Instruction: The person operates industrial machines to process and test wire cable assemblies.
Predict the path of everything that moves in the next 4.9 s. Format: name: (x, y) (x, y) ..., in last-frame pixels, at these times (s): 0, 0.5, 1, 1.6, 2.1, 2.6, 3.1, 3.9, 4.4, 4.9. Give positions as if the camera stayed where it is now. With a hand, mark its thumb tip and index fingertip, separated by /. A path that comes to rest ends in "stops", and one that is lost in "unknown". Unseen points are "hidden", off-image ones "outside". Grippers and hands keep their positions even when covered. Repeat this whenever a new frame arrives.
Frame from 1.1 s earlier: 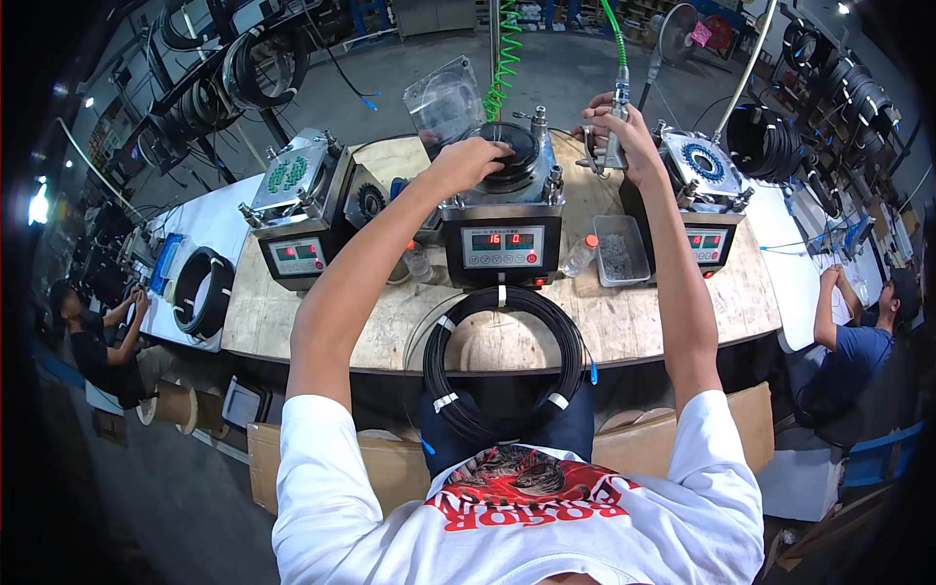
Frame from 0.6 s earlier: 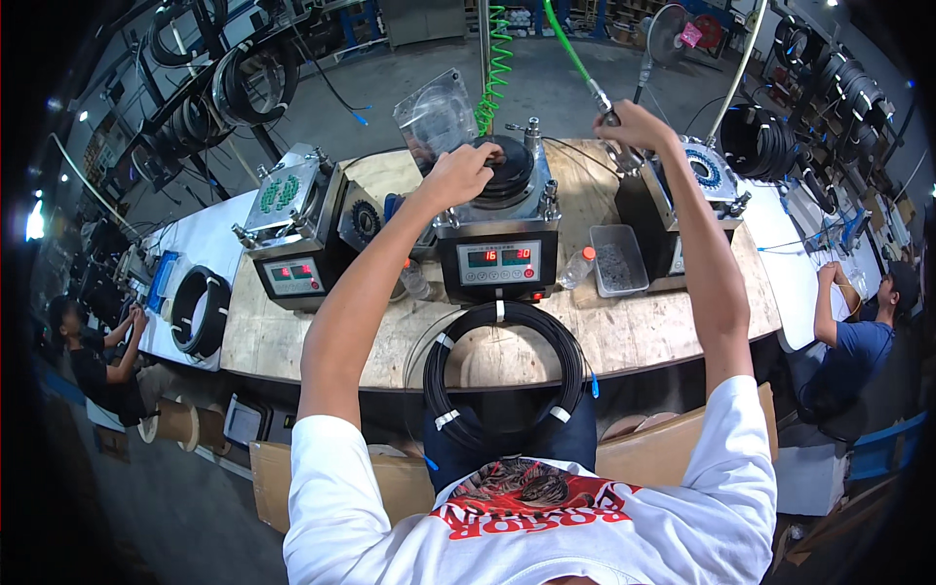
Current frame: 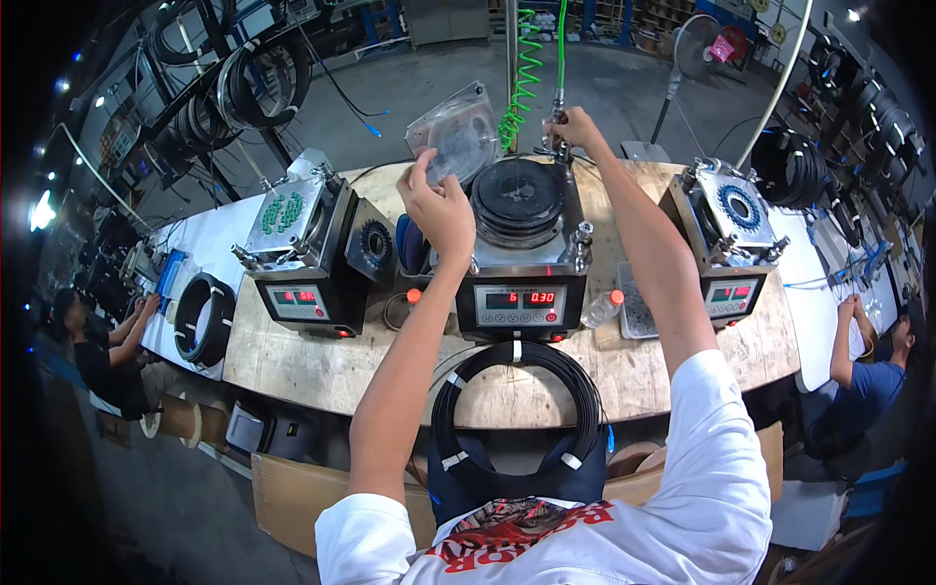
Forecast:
metal spray gun with green hose: (560, 135) (526, 143) hidden hidden hidden hidden hidden hidden hidden hidden
square polishing fixture plate with green connectors: (455, 136) (439, 143) (443, 134) (446, 134) (446, 136) (440, 136) (446, 136) (445, 139) (441, 136) (479, 100)
clear plastic bottle with orange cap: (603, 309) (603, 309) (603, 309) (602, 288) (567, 183) (470, 185) (529, 167) (594, 275) (589, 305) (592, 313)
left hand: (439, 183)/(428, 155) (437, 189)/(430, 162) (435, 180)/(427, 158) (437, 181)/(426, 153) (441, 189)/(432, 159) (440, 192)/(429, 163) (438, 192)/(428, 164) (436, 179)/(412, 169) (440, 177)/(433, 175) (445, 161)/(450, 128)
right hand: (535, 129)/(542, 131) (517, 142)/(521, 146) (604, 212)/(596, 195) (591, 293)/(608, 263) (588, 189)/(579, 155) (489, 169)/(469, 161) (540, 158)/(531, 152) (589, 282)/(602, 259) (592, 318)/(603, 280) (571, 166)/(555, 155)

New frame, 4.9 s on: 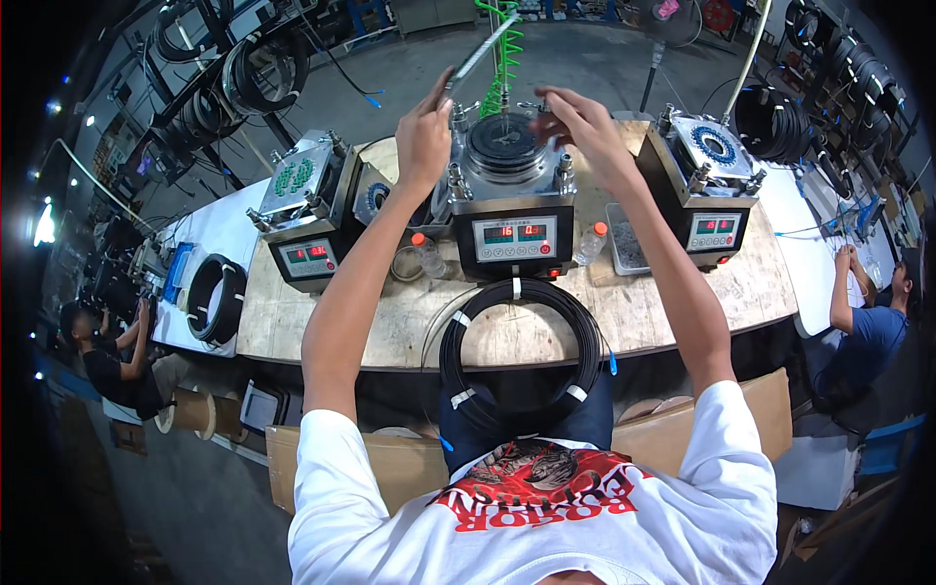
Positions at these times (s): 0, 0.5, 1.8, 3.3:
square polishing fixture plate with green connectors: (475, 58) (514, 103) (507, 143) (512, 139)
left hand: (448, 109)/(451, 80) (490, 148)/(463, 79) (463, 156)/(452, 135) (495, 118)/(485, 96)
right hand: (555, 101)/(543, 97) (550, 99)/(552, 91) (547, 138)/(548, 134) (535, 107)/(532, 96)

